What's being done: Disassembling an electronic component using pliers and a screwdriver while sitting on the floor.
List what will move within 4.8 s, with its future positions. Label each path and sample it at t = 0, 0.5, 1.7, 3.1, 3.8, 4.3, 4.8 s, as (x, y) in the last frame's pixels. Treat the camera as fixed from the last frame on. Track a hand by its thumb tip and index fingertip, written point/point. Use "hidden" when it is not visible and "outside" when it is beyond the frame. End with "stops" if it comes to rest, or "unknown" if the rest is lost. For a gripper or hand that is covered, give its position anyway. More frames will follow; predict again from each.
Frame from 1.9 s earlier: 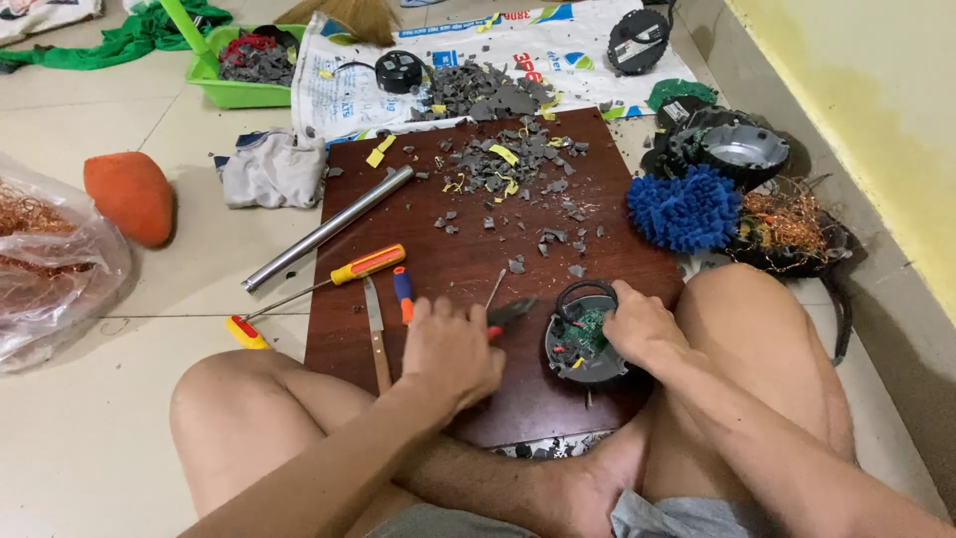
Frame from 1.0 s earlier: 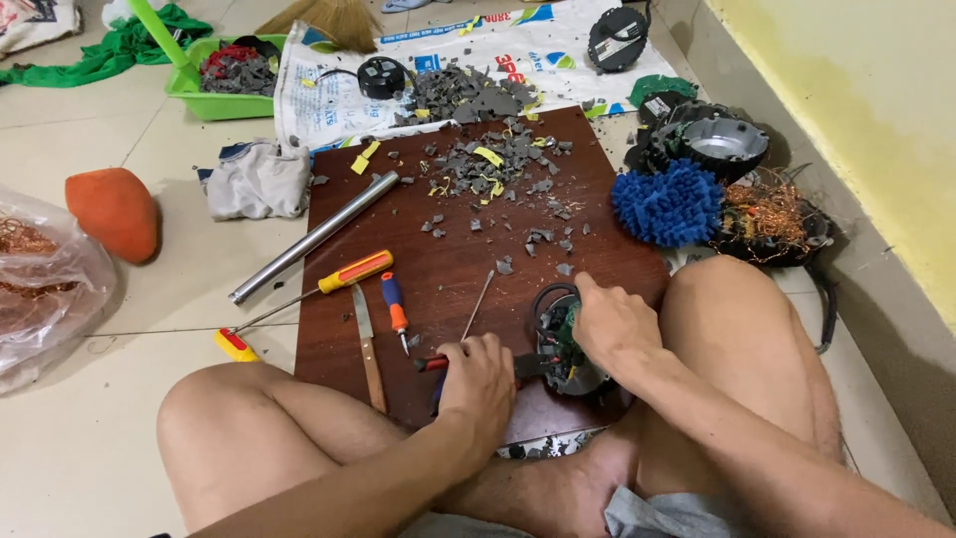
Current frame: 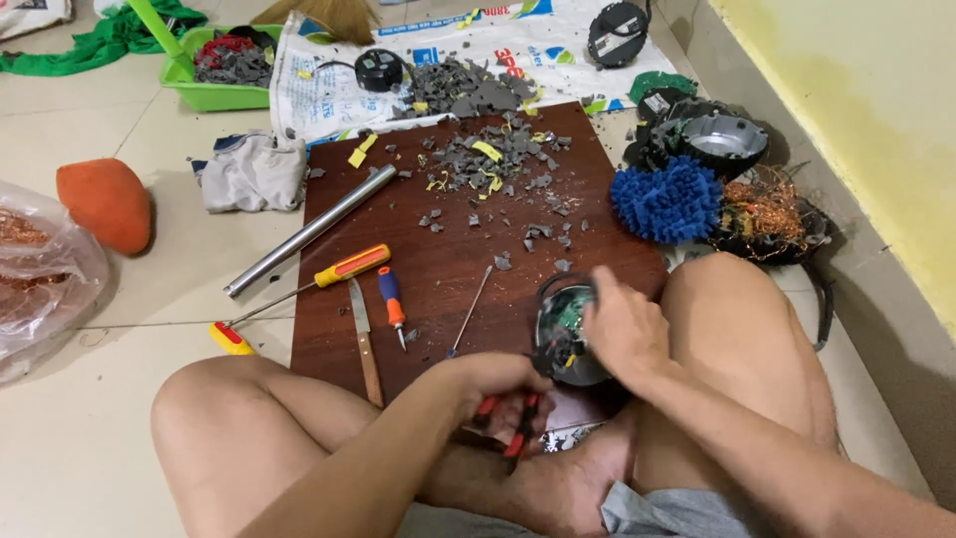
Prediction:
red and black pliers: (523, 403) (526, 415) (513, 373) (521, 352) (419, 328) (397, 337) (397, 337)
thin screwdriver with dark blue handle: (456, 344) (456, 344) (456, 344) (456, 344) (456, 344) (456, 346) (446, 369)
round motor housing with green circuit board: (575, 338) (558, 338) (557, 328) (569, 279) (569, 282) (577, 301) (570, 303)
left hand: (551, 388)/(545, 404) (548, 393)/(557, 410) (502, 389)/(491, 359) (529, 373)/(518, 372) (429, 340)/(396, 334) (469, 367)/(454, 350) (489, 363)/(502, 362)
right hand: (592, 305)/(597, 291) (571, 304)/(565, 282) (576, 308)/(588, 293) (570, 317)/(551, 297) (577, 269)/(626, 278) (594, 296)/(615, 275) (588, 285)/(598, 276)

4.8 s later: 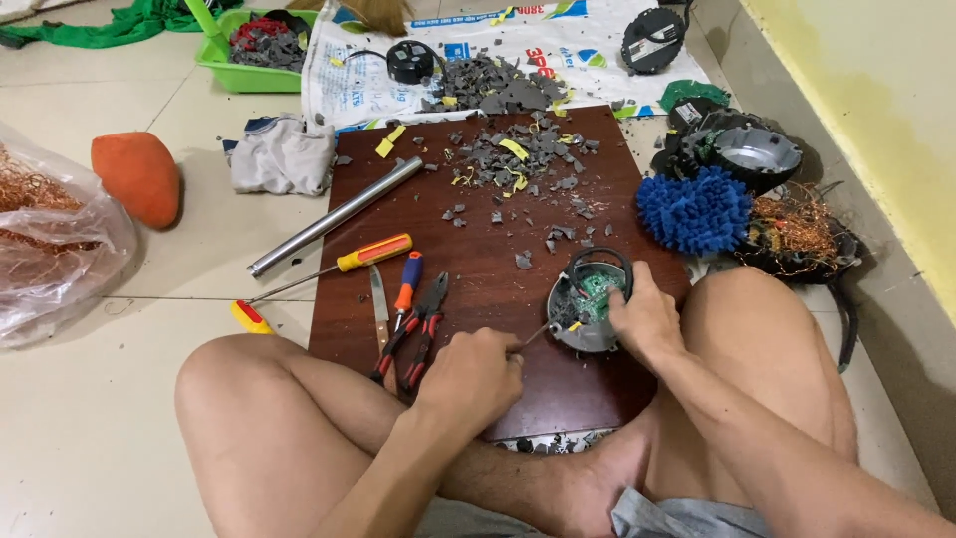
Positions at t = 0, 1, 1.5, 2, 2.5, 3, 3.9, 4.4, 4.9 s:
thin screwdriver with dark blue handle: (505, 356) (525, 363) (535, 362) (538, 340) (510, 354) (518, 359) (475, 374) (506, 381) (519, 376)
round motor housing with green circuit board: (592, 306) (584, 321) (589, 305) (586, 306) (588, 310) (585, 309) (582, 273) (590, 314) (591, 314)
left hand: (510, 359)/(522, 360) (521, 388)/(530, 375) (538, 365)/(544, 359) (546, 368)/(545, 363) (517, 357)/(520, 339) (515, 376)/(523, 356) (474, 378)/(480, 363) (513, 389)/(519, 362) (517, 384)/(529, 375)
right hand: (612, 289)/(622, 281) (615, 302)/(622, 296) (616, 305)/(639, 299) (619, 308)/(627, 291) (627, 305)/(637, 297) (621, 300)/(630, 292) (604, 307)/(605, 255) (604, 287)/(630, 263) (615, 286)/(628, 281)

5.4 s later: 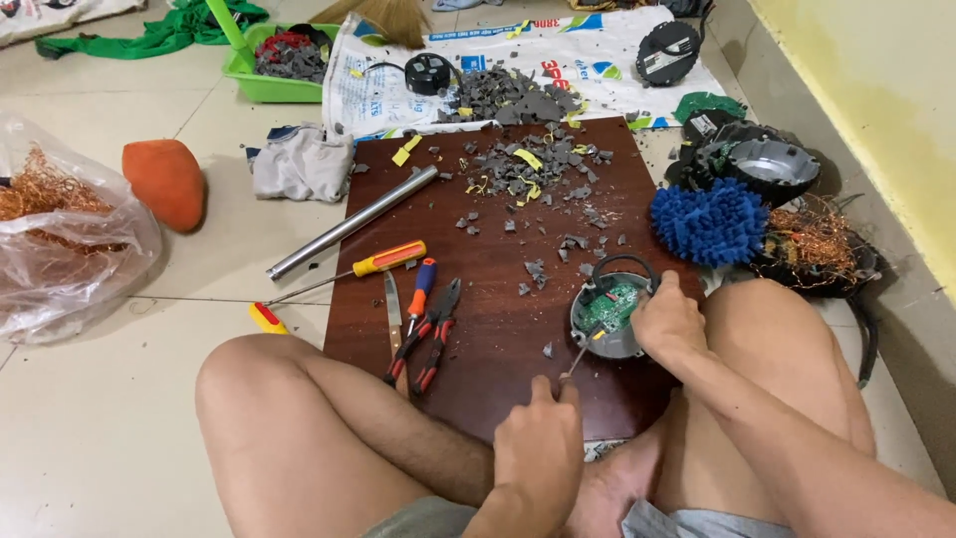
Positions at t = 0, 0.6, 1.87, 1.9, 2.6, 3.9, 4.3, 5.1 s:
red and black pliers: (432, 330) (432, 330) (558, 342) (558, 342) (592, 355) (450, 324) (443, 335) (443, 335)
thin screwdriver with dark blue handle: (563, 383) (519, 375) (494, 374) (494, 374) (494, 374) (494, 374) (514, 364) (565, 364)
round motor housing with green circuit board: (614, 314) (613, 312) (616, 307) (616, 307) (619, 299) (620, 294) (618, 291) (620, 304)
left hand: (552, 428)/(561, 382) (491, 378)/(494, 394) (549, 345)/(537, 335) (550, 344)/(536, 336) (601, 333)/(612, 346) (481, 362)/(449, 329) (500, 382)/(504, 374) (560, 365)/(566, 368)
right hand: (646, 294)/(662, 285) (646, 293)/(663, 297) (638, 291)/(662, 293) (636, 289)/(661, 292) (648, 283)/(673, 288) (643, 278)/(684, 279) (631, 301)/(658, 262) (628, 312)/(669, 283)

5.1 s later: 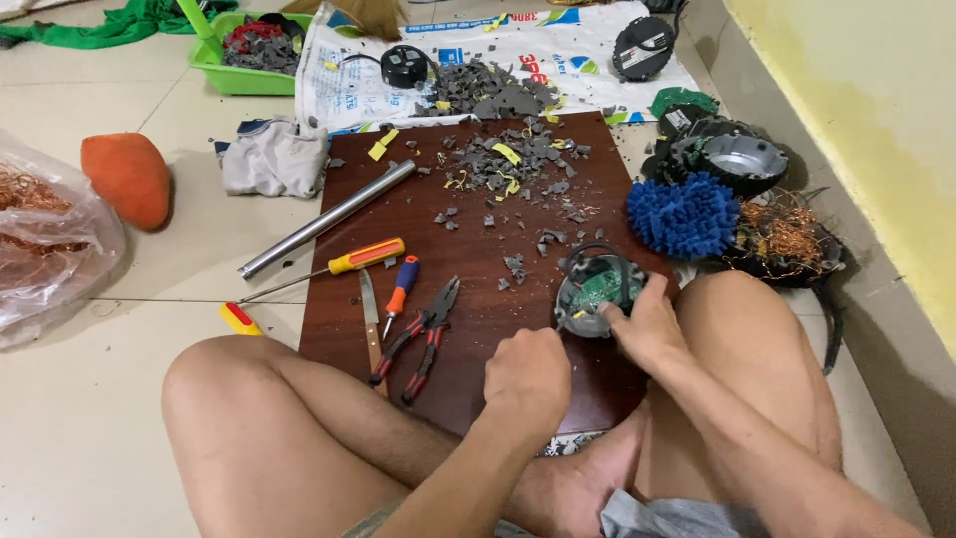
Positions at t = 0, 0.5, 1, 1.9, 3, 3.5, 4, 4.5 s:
thin screwdriver with dark blue handle: (545, 359) (544, 354) (547, 354) (540, 361) (521, 355) (518, 366) (516, 359) (521, 372)
round motor housing with green circuit board: (599, 297) (597, 296) (595, 303) (589, 311) (581, 315) (582, 319) (575, 319) (571, 326)
left hand: (540, 359)/(547, 362) (543, 368)/(555, 356) (541, 368)/(550, 359) (534, 385)/(536, 381) (500, 388)/(522, 367) (518, 382)/(526, 364) (517, 386)/(518, 380) (523, 411)/(526, 396)
right hand: (607, 306)/(647, 276) (606, 301)/(645, 271) (603, 313)/(645, 277) (599, 315)/(630, 304) (592, 319)/(627, 287) (588, 299)/(648, 306) (591, 310)/(612, 290) (591, 321)/(611, 310)

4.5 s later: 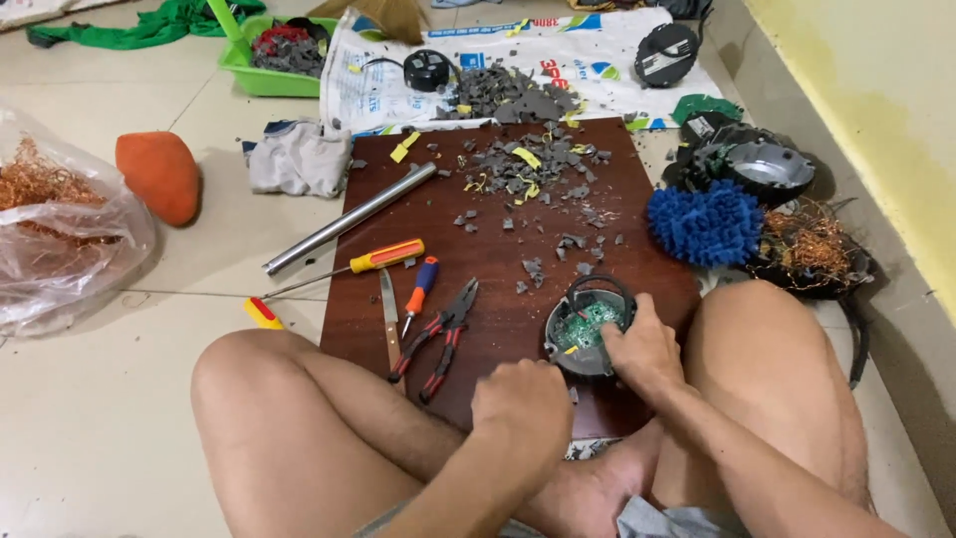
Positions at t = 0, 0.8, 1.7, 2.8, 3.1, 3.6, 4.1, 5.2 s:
thin screwdriver with dark blue handle: (539, 374) (548, 369) (569, 387) (557, 372) (546, 380) (529, 373) (527, 375) (551, 384)
round motor housing with green circuit board: (589, 330) (592, 330) (590, 331) (591, 329) (585, 330) (594, 313) (596, 314) (608, 323)
left hand: (540, 413)/(542, 398) (545, 393)/(563, 373) (566, 422)/(567, 379) (547, 409)/(557, 373) (542, 406)/(553, 378) (530, 386)/(539, 380) (510, 378)/(526, 374) (568, 397)/(544, 388)
right hand: (610, 326)/(629, 316) (615, 324)/(627, 302) (613, 326)/(629, 309) (612, 322)/(617, 309) (606, 323)/(618, 305) (614, 305)/(630, 274) (618, 308)/(631, 274) (604, 277)/(614, 277)

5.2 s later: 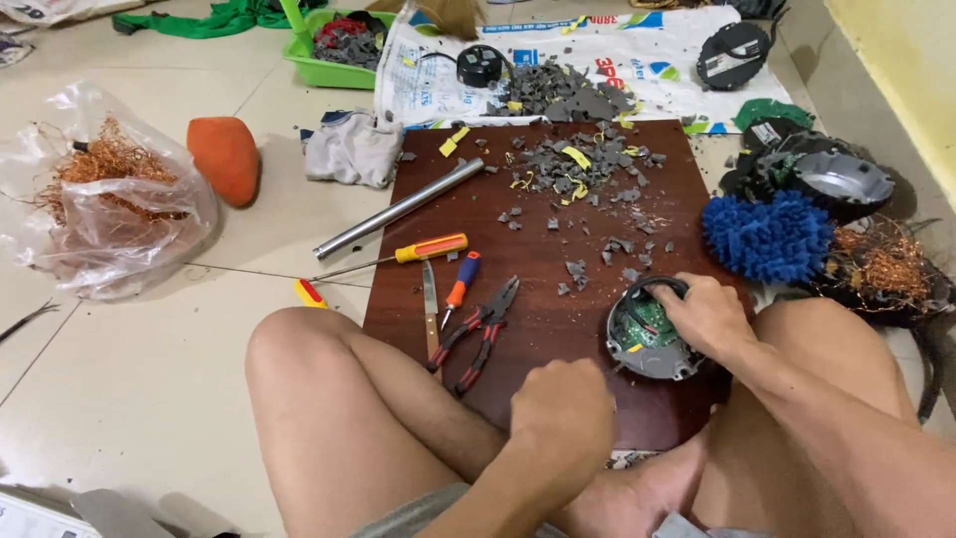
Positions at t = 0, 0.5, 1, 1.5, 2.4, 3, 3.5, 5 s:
thin screwdriver with dark blue handle: (593, 389) (582, 408) (585, 405) (598, 382) (593, 391) (595, 410) (592, 401) (602, 398)
left hand: (611, 404)/(586, 393) (569, 436)/(587, 427) (573, 419)/(599, 406) (591, 403)/(615, 371) (581, 404)/(581, 392) (582, 446)/(590, 442) (580, 428)/(595, 426) (601, 414)/(615, 405)
right hand: (654, 284)/(664, 285) (657, 282)/(672, 287) (655, 296)/(654, 308) (648, 299)/(657, 326) (658, 294)/(666, 292) (652, 292)/(656, 299) (656, 285)/(663, 290) (662, 292)/(675, 290)

